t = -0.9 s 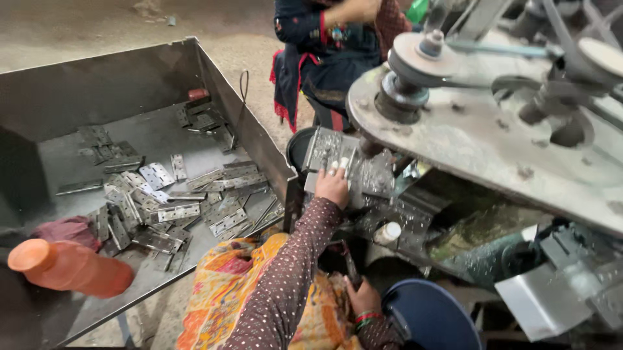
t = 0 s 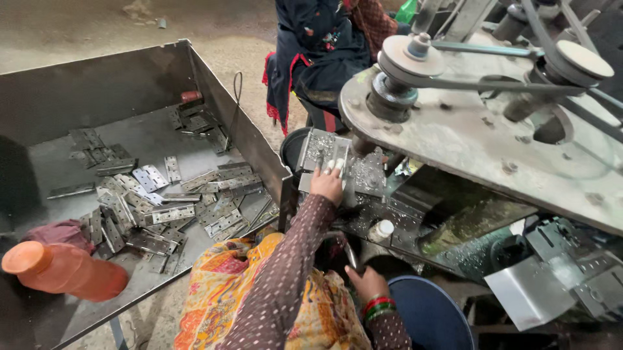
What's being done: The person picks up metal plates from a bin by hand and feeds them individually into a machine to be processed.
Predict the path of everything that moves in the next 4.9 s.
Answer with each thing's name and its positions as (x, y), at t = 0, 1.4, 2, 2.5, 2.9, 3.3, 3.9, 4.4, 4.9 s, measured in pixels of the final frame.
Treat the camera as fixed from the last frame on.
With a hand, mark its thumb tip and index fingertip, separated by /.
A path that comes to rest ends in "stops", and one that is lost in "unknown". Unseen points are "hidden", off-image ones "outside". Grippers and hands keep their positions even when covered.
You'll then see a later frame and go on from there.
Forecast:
steel hinge plate: (339, 158) (334, 182) (339, 174) (342, 166) (338, 160) (339, 163) (334, 172) (241, 174) hidden
metal machine lever handle: (350, 257) (354, 258) (348, 270) (347, 268) (351, 257) (349, 267) (352, 265) (359, 255) (358, 251)
left hand: (339, 182)/(338, 182) (336, 213)/(331, 196) (338, 193)/(335, 187) (341, 184)/(339, 177) (338, 182)/(336, 178) (337, 187)/(337, 177) (333, 192)/(331, 192) (247, 187)/(247, 175) (242, 182)/(242, 178)

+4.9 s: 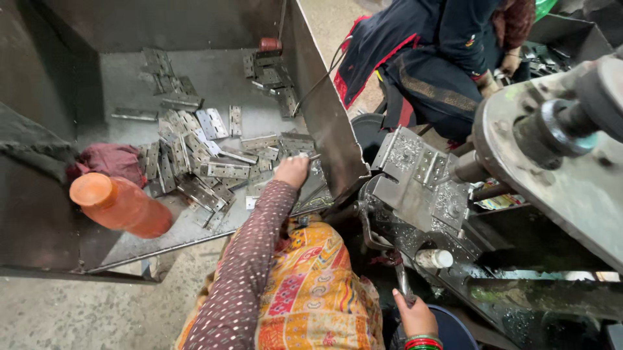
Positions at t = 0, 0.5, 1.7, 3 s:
steel hinge plate: (308, 158) (279, 157) (422, 193) (427, 191)
metal machine lever handle: (403, 281) (405, 287) (392, 292) (388, 295)
left hand: (303, 167)/(304, 162) (287, 166)/(278, 154) (418, 219)/(416, 209) (417, 214)/(417, 204)
right hand: (396, 291)/(405, 300) (398, 298)/(406, 310) (385, 302)/(395, 308) (380, 303)/(390, 305)

